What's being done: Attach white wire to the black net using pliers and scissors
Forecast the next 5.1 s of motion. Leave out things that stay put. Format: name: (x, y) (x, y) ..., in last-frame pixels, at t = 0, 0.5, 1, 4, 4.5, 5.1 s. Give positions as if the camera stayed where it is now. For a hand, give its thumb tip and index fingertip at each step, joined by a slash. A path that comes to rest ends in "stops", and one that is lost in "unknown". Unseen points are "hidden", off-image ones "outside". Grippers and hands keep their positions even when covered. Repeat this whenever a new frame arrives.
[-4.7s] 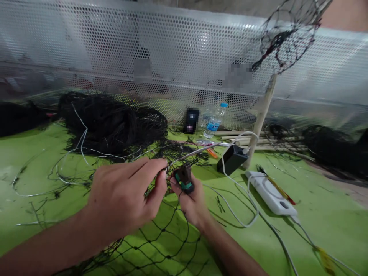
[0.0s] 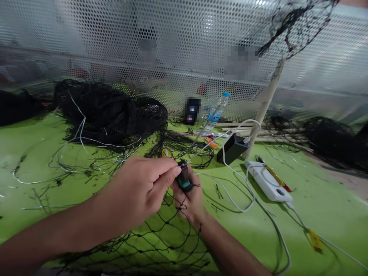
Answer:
black net on white wire hoop: (152, 230) (145, 223) (142, 215) (150, 225) (149, 224) (144, 223)
left hand: (176, 167)/(163, 187) (175, 162)/(170, 183) (163, 148)/(161, 150) (170, 157)/(173, 161) (169, 159)/(173, 159) (167, 162)/(168, 161)

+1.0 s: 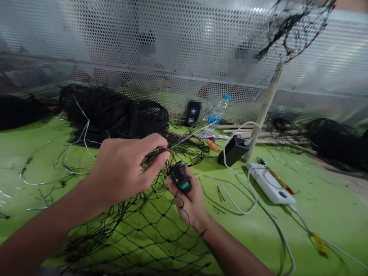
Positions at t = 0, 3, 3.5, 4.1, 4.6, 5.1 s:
black net on white wire hoop: (144, 215) (152, 225) (151, 224) (146, 223) stops
left hand: (164, 150)/(162, 152) (171, 159)/(174, 163) (170, 160)/(174, 161) (168, 164)/(170, 162) (171, 164)/(172, 164) (167, 164)/(168, 168)

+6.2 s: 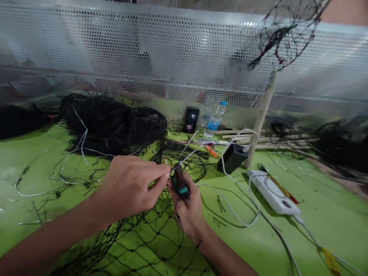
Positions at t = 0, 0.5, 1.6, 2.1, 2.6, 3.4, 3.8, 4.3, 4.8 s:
green-handled pliers: (181, 182) (179, 180) (177, 187) (178, 186) (175, 185) (180, 191) (180, 193) (181, 190) (182, 194)
black net on white wire hoop: (144, 230) (144, 229) (150, 241) (150, 246) (147, 243) (147, 244) (149, 244) (147, 243) (147, 249)
left hand: (165, 171)/(164, 175) (165, 170)/(166, 171) (168, 173)/(163, 177) (163, 180)/(166, 181) (163, 175)/(157, 187) (171, 183)/(160, 206) (172, 187)/(163, 214) (170, 181)/(158, 198) (173, 186)/(158, 209)
right hand: (168, 183)/(169, 179) (167, 182)/(168, 173) (163, 187)/(164, 177) (164, 184)/(163, 176) (162, 186)/(161, 176) (164, 190)/(165, 176) (166, 192)/(167, 182) (164, 189)/(163, 184) (165, 192)/(166, 189)

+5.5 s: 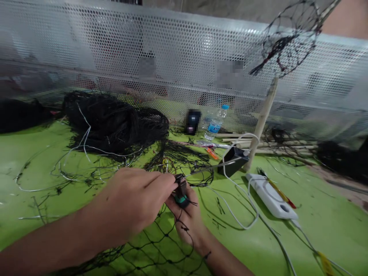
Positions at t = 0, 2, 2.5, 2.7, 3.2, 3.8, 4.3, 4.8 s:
green-handled pliers: (181, 192) (185, 195) (185, 194) (185, 194) (185, 195) (183, 196) (188, 184) (241, 158)
black net on white wire hoop: (152, 242) (161, 245) (162, 244) (162, 245) (146, 241) (136, 246) (155, 226) (148, 136)
left hand: (167, 182)/(165, 195) (175, 187)/(167, 214) (178, 185)/(167, 209) (179, 186)/(166, 210) (182, 197)/(170, 217) (164, 186)/(175, 187) (140, 154)/(135, 166) (118, 26)/(97, 53)
right hand: (164, 192)/(164, 186) (169, 195)/(168, 179) (171, 192)/(169, 181) (171, 191)/(169, 183) (173, 195)/(174, 180) (174, 196)/(171, 193) (179, 186)/(174, 176) (227, 151)/(222, 151)

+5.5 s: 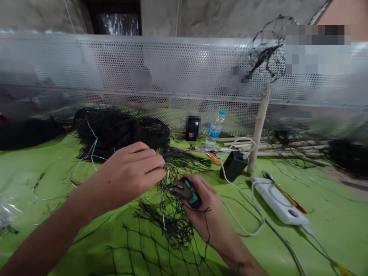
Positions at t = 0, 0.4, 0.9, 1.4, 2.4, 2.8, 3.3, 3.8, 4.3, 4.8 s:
green-handled pliers: (186, 192) (181, 193) (180, 193) (183, 193) (187, 184) (225, 174) (189, 188) (183, 189) (189, 191) (193, 193)
black net on white wire hoop: (167, 215) (167, 221) (161, 221) (155, 227) (149, 229) (149, 225) (148, 231) (147, 232) (159, 240) (179, 238)
left hand: (160, 168)/(159, 175) (160, 177)/(158, 186) (153, 169)/(159, 183) (162, 175)/(171, 177) (153, 184)/(154, 186) (157, 180)/(156, 182) (156, 185)/(159, 184) (159, 187)/(159, 187) (161, 190)/(162, 194) (168, 188)/(168, 189)
right hand: (186, 197)/(178, 182) (178, 196)/(173, 187) (172, 195)/(170, 191) (170, 199)/(167, 195) (174, 185)/(172, 185) (214, 165)/(206, 166) (188, 192)/(181, 173) (185, 194)/(179, 174) (190, 179)/(190, 168) (190, 185)/(195, 175)

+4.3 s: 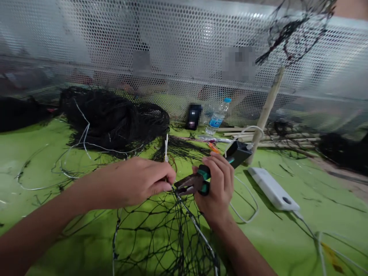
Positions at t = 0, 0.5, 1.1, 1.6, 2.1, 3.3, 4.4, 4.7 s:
green-handled pliers: (195, 182) (200, 184) (201, 184) (186, 181) (182, 184) (187, 187) (183, 188) (182, 188)
black net on white wire hoop: (166, 234) (187, 232) (181, 236) (167, 231) (163, 237) (196, 227) (194, 217) (199, 221)
left hand: (167, 182)/(167, 186) (177, 180)/(175, 181) (172, 189)/(173, 185) (157, 191)/(167, 183) (156, 196)/(156, 196) unknown
right hand: (195, 169)/(198, 158) (196, 176)/(202, 166) (192, 176)/(197, 172) (186, 184)/(181, 173) (185, 182)/(179, 169) (185, 177)/(185, 163) unknown

